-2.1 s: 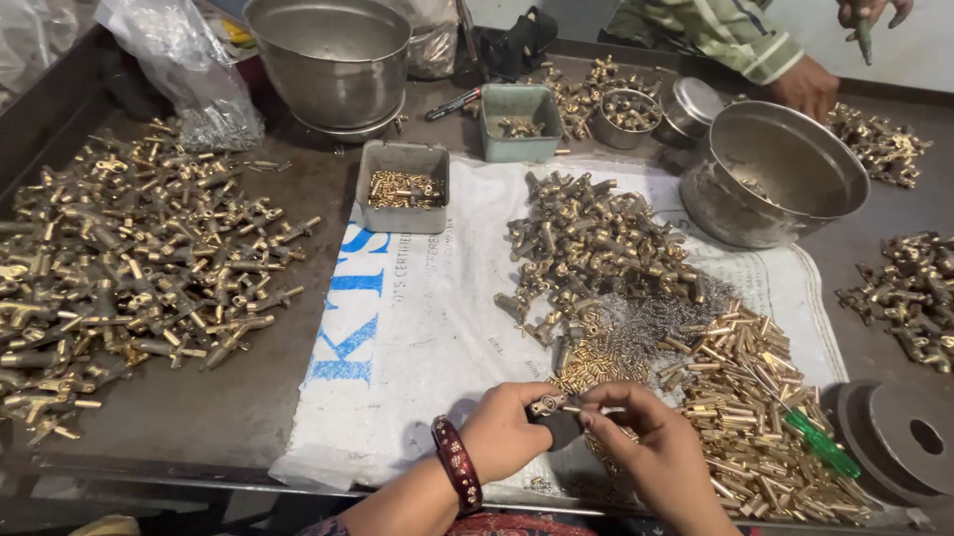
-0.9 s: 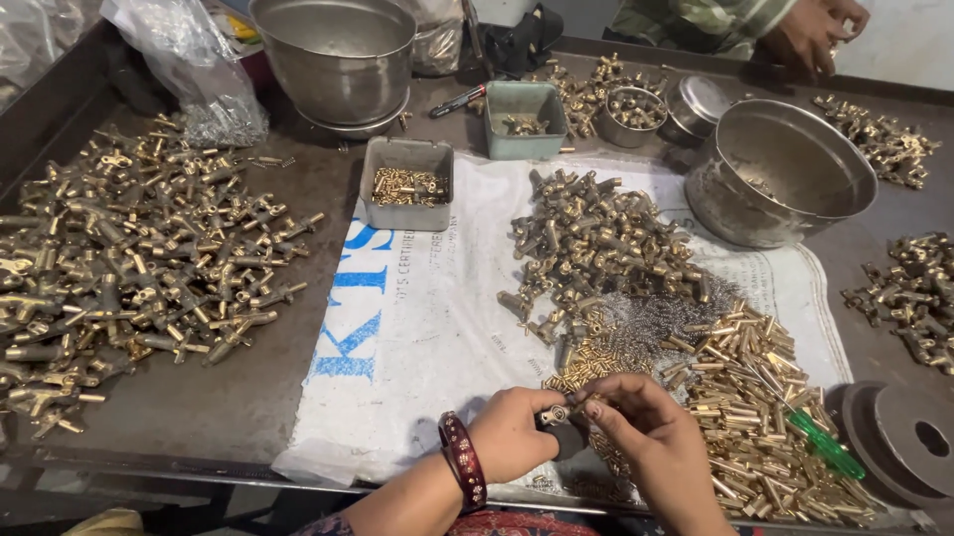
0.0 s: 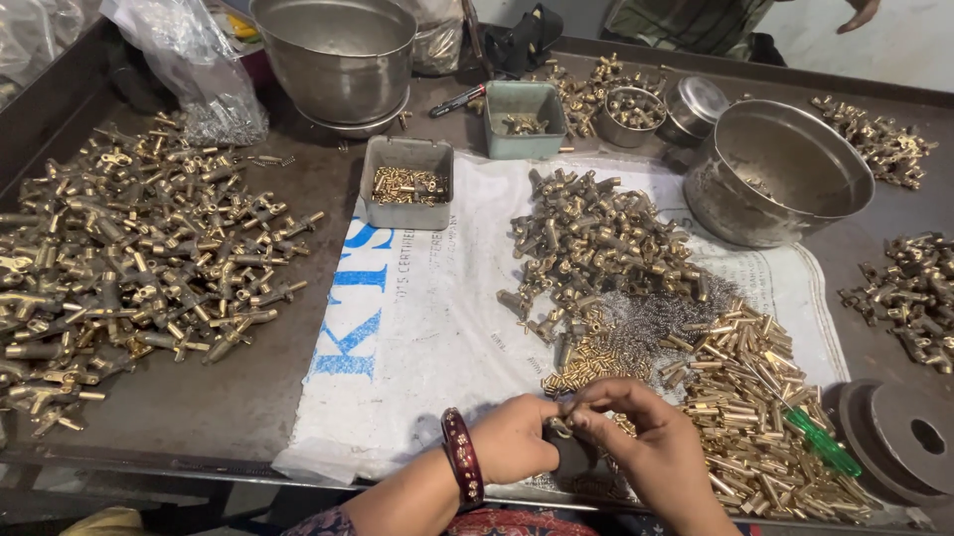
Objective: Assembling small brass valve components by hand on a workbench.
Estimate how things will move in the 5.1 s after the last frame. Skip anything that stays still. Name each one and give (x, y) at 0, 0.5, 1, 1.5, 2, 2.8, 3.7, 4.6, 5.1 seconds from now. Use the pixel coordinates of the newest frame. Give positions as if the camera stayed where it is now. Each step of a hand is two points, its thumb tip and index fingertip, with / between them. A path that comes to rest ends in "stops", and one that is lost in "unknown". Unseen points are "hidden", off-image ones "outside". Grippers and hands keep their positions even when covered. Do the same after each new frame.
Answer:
bunch of brass valve bodies: (560, 426) (542, 407) (542, 408) (539, 424) (543, 426) (540, 389) (553, 406) (551, 387) (555, 389)
left hand: (581, 455)/(589, 444) (547, 366)/(547, 419) (547, 364)/(559, 418) (543, 373)/(558, 407) (552, 386)/(563, 417) (568, 406)/(573, 398) (558, 429)/(576, 407) (572, 404)/(576, 397) (563, 413)/(576, 403)
right hand: (588, 419)/(586, 401) (667, 368)/(668, 350) (595, 395)/(594, 386) (568, 422)/(573, 403) (569, 424)/(572, 408) (574, 361)/(561, 344) (577, 405)/(579, 390) (712, 400)/(731, 373) (706, 398)/(717, 387)

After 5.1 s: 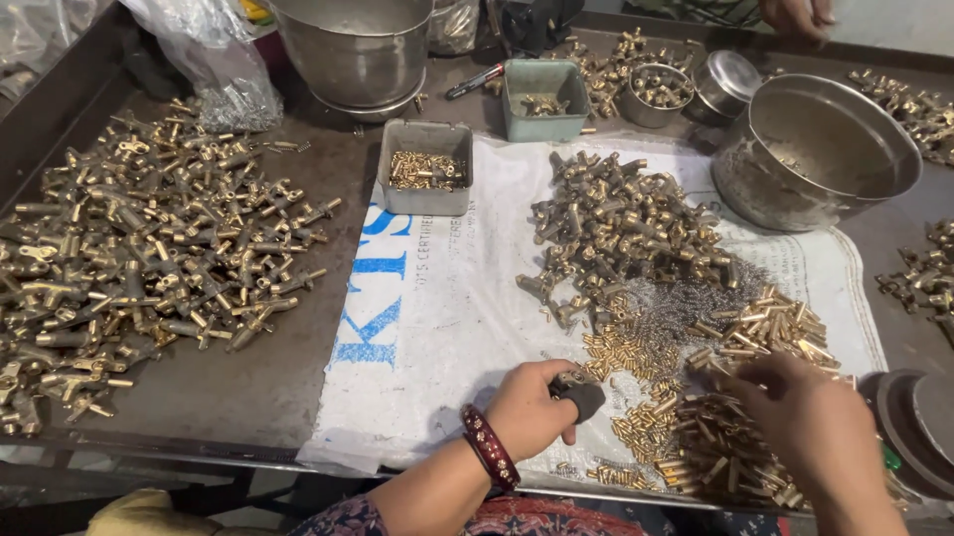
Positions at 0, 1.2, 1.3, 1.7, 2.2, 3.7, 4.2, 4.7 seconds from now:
bunch of brass valve bodies: (571, 378) (584, 391) (580, 385) (580, 384) (589, 406) (547, 399) (545, 400) (550, 409)
brass plunger rod: hidden (616, 376) (611, 378) (633, 371) (599, 398) hidden hidden hidden
left hand: (580, 403)/(592, 392) (578, 420)/(597, 390) (578, 416)/(600, 393) (577, 416)/(599, 391) (587, 434)/(600, 418) (550, 346)/(561, 389) (549, 353)/(562, 381) (570, 362)/(575, 400)
right hand: (726, 388)/(737, 376) (635, 366)/(633, 348) (633, 368)/(630, 347) (651, 382)/(635, 350) (619, 398)/(613, 383) (564, 399)/(572, 384) (564, 396)/(567, 380) (615, 325)/(625, 301)

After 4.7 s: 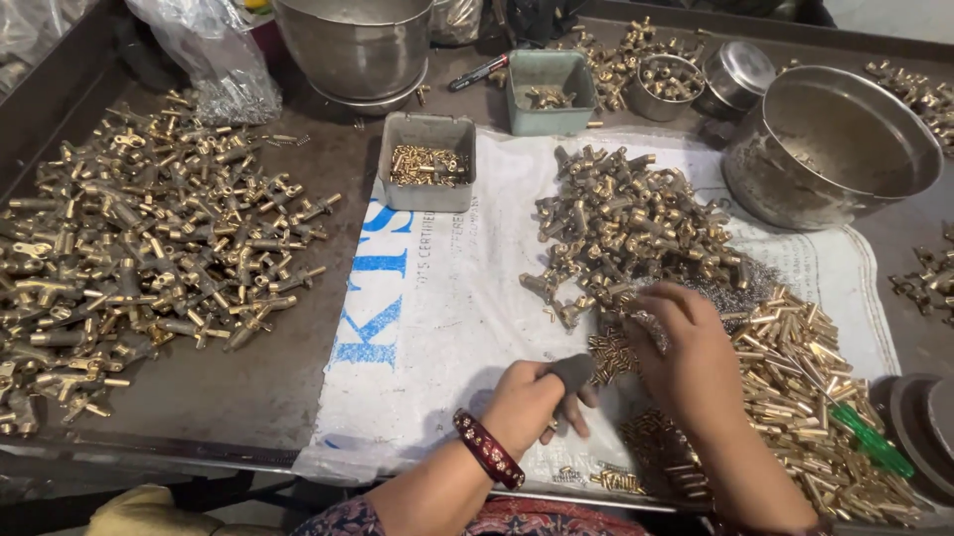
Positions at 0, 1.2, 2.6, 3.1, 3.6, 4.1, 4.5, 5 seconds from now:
bunch of brass valve bodies: (560, 411) (564, 362) (576, 374) (589, 402) (590, 410) (573, 414) (551, 393) (549, 394)
brass plunger rod: hidden hidden hidden (660, 356) (607, 398) hidden hidden hidden
left hand: (581, 363)/(586, 403) (589, 380)/(589, 369) (587, 398)/(600, 377) (589, 429)/(601, 411) (600, 434)/(611, 401) (589, 382)/(604, 391) (553, 340)/(573, 388) (547, 341)/(572, 381)
right hand: (629, 326)/(640, 302) (614, 394)/(614, 379) (694, 363)/(693, 351) (687, 360)/(680, 326) (630, 402)/(618, 382) (612, 389)/(603, 348) (591, 356)/(587, 347) (601, 355)/(599, 348)

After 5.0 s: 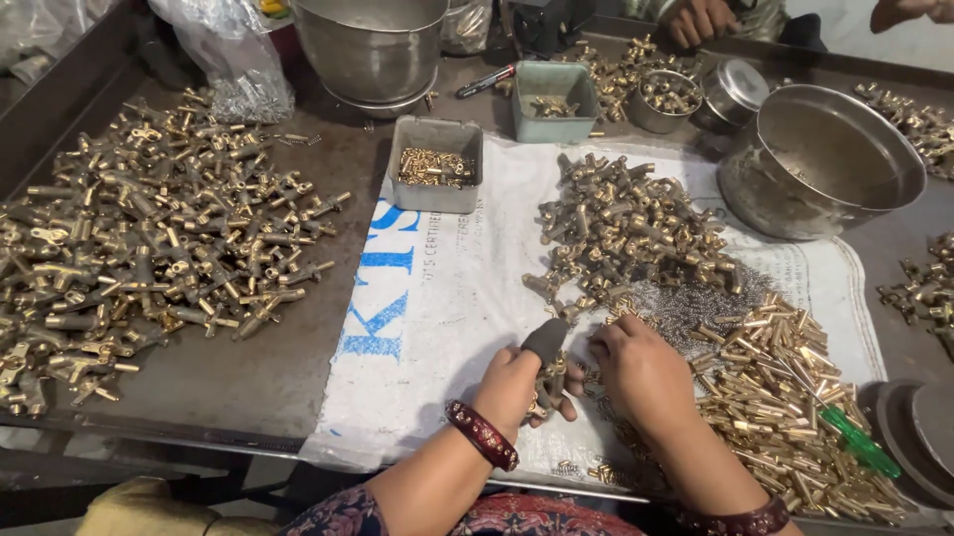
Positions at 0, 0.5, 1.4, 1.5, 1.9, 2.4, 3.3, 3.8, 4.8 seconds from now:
bunch of brass valve bodies: (550, 386) (558, 389) (538, 387) (441, 320) hidden hidden hidden hidden hidden
bunch of brass valve bodies: hidden hidden hidden hidden hidden (554, 279) (559, 381) (544, 310) (552, 368)
left hand: (549, 334)/(572, 373) (554, 353)/(575, 370) (556, 372)/(563, 383) (451, 330)/(455, 313) (306, 225)/(292, 184) (541, 284)/(556, 273) (572, 407)/(584, 375) (565, 333)/(572, 316) (572, 376)/(579, 380)
right hand: (600, 350)/(598, 344) (589, 385)/(592, 372) (616, 428)/(617, 412) (658, 424)/(654, 410) (662, 440)/(665, 431) (626, 392)/(625, 373) (592, 383)/(591, 369) (705, 376)/(700, 352) (589, 358)/(582, 341)

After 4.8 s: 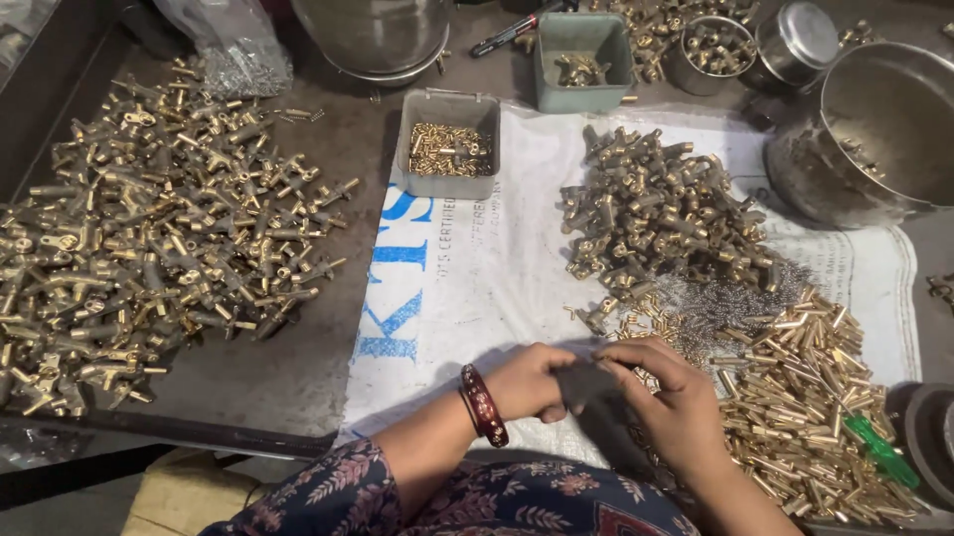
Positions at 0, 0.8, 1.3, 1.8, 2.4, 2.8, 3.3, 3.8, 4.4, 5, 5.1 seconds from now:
bunch of brass valve bodies: (574, 375) (543, 347) (553, 374) (551, 340) (563, 345) (569, 346) (575, 359) (590, 326) (588, 317) (599, 344) (601, 347)
left hand: (594, 386)/(600, 387) (538, 289)/(557, 337) (570, 329)/(581, 364) (559, 355)/(565, 314) (561, 365)/(585, 341) (565, 365)/(582, 348) (576, 379)/(590, 356) (589, 351)/(615, 325) (587, 342)/(608, 329) (594, 371)/(618, 352) (600, 372)/(617, 355)
right hand: (612, 372)/(605, 353) (578, 350)/(570, 326) (576, 372)/(589, 359) (614, 316)/(611, 305) (605, 340)/(608, 325) (614, 331)/(611, 313) (606, 376)/(607, 355) (664, 388)/(674, 333) (764, 391)/(779, 375) (655, 334)/(654, 306) (637, 343)/(638, 318)

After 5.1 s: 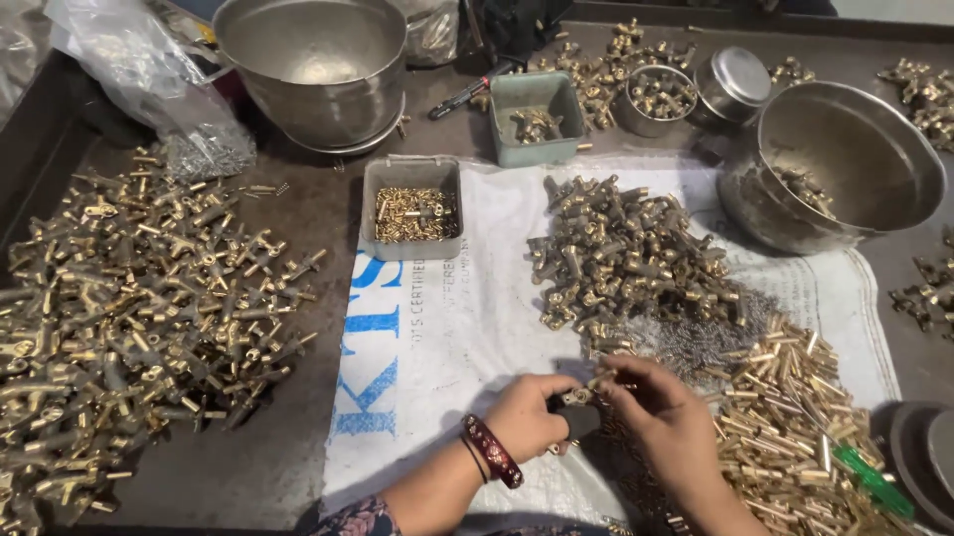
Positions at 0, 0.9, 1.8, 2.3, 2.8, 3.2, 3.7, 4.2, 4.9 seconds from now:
bunch of brass valve bodies: (577, 396) (576, 407) (528, 399) (539, 408) (545, 416) (531, 395) (555, 380) (555, 373) (565, 412)
brass plunger rod: (599, 380) (588, 400) hidden hidden hidden hidden hidden hidden hidden
left hand: (578, 422)/(594, 402) (589, 430)/(598, 418) (531, 341)/(551, 386) (538, 363)/(548, 373) (569, 375)/(569, 411) (547, 355)/(557, 358) (560, 404)/(575, 383) (560, 400)/(576, 379) (568, 426)/(579, 393)
right hand: (610, 391)/(609, 364) (603, 394)/(606, 389) (566, 370)/(569, 360) (559, 399)/(559, 381) (609, 354)/(618, 331) (607, 359)/(607, 341) (611, 386)/(610, 341) (603, 377)/(594, 361) (594, 408)/(595, 389)

